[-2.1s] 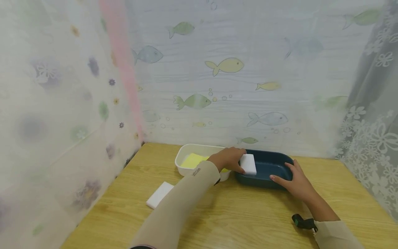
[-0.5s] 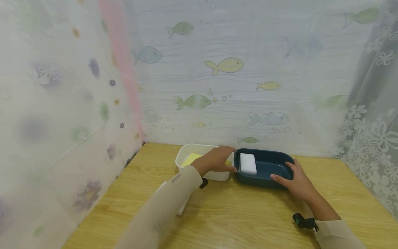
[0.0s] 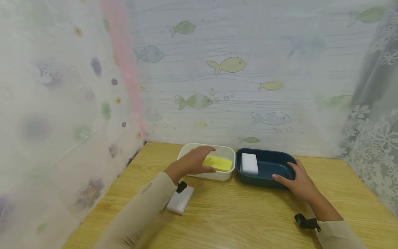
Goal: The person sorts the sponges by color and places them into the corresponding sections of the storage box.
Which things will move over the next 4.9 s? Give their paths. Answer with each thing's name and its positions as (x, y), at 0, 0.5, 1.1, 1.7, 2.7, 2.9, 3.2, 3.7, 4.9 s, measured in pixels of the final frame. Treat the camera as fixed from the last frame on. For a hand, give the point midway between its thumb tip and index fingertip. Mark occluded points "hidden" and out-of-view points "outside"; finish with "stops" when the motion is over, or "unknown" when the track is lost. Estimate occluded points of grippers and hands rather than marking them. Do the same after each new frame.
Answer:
white sponge: (163, 193) (163, 193) (163, 196) (174, 197) (188, 198) (189, 196) (194, 191) (207, 183) (240, 166)
left hand: (214, 160) (185, 170) (166, 191) (176, 193) (187, 190) (188, 188) (193, 185) (205, 177) (237, 160)

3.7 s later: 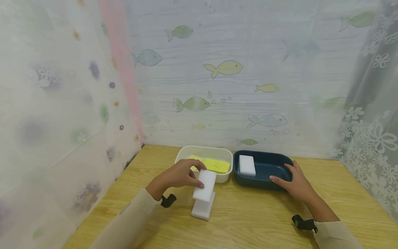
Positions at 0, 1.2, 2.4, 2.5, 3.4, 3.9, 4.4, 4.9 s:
white sponge: (205, 185) (238, 168) (262, 162) (265, 163) (268, 167) (269, 175) stops
left hand: (203, 179) (235, 162) (257, 155) (259, 156) (260, 160) (260, 162) (262, 162) (252, 162)

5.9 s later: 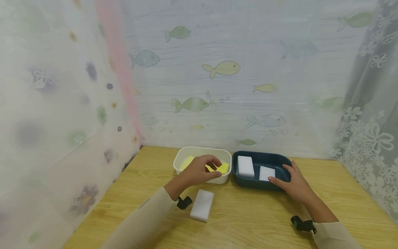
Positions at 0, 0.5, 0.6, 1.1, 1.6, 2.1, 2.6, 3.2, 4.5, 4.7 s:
white sponge: (202, 205) (202, 205) (202, 205) (203, 205) (203, 204) (206, 204) (215, 197) (227, 181) (261, 160) (265, 162)
left hand: (219, 170) (205, 189) (203, 192) (201, 201) (202, 200) (204, 199) (212, 190) (224, 175) (254, 154) (259, 157)

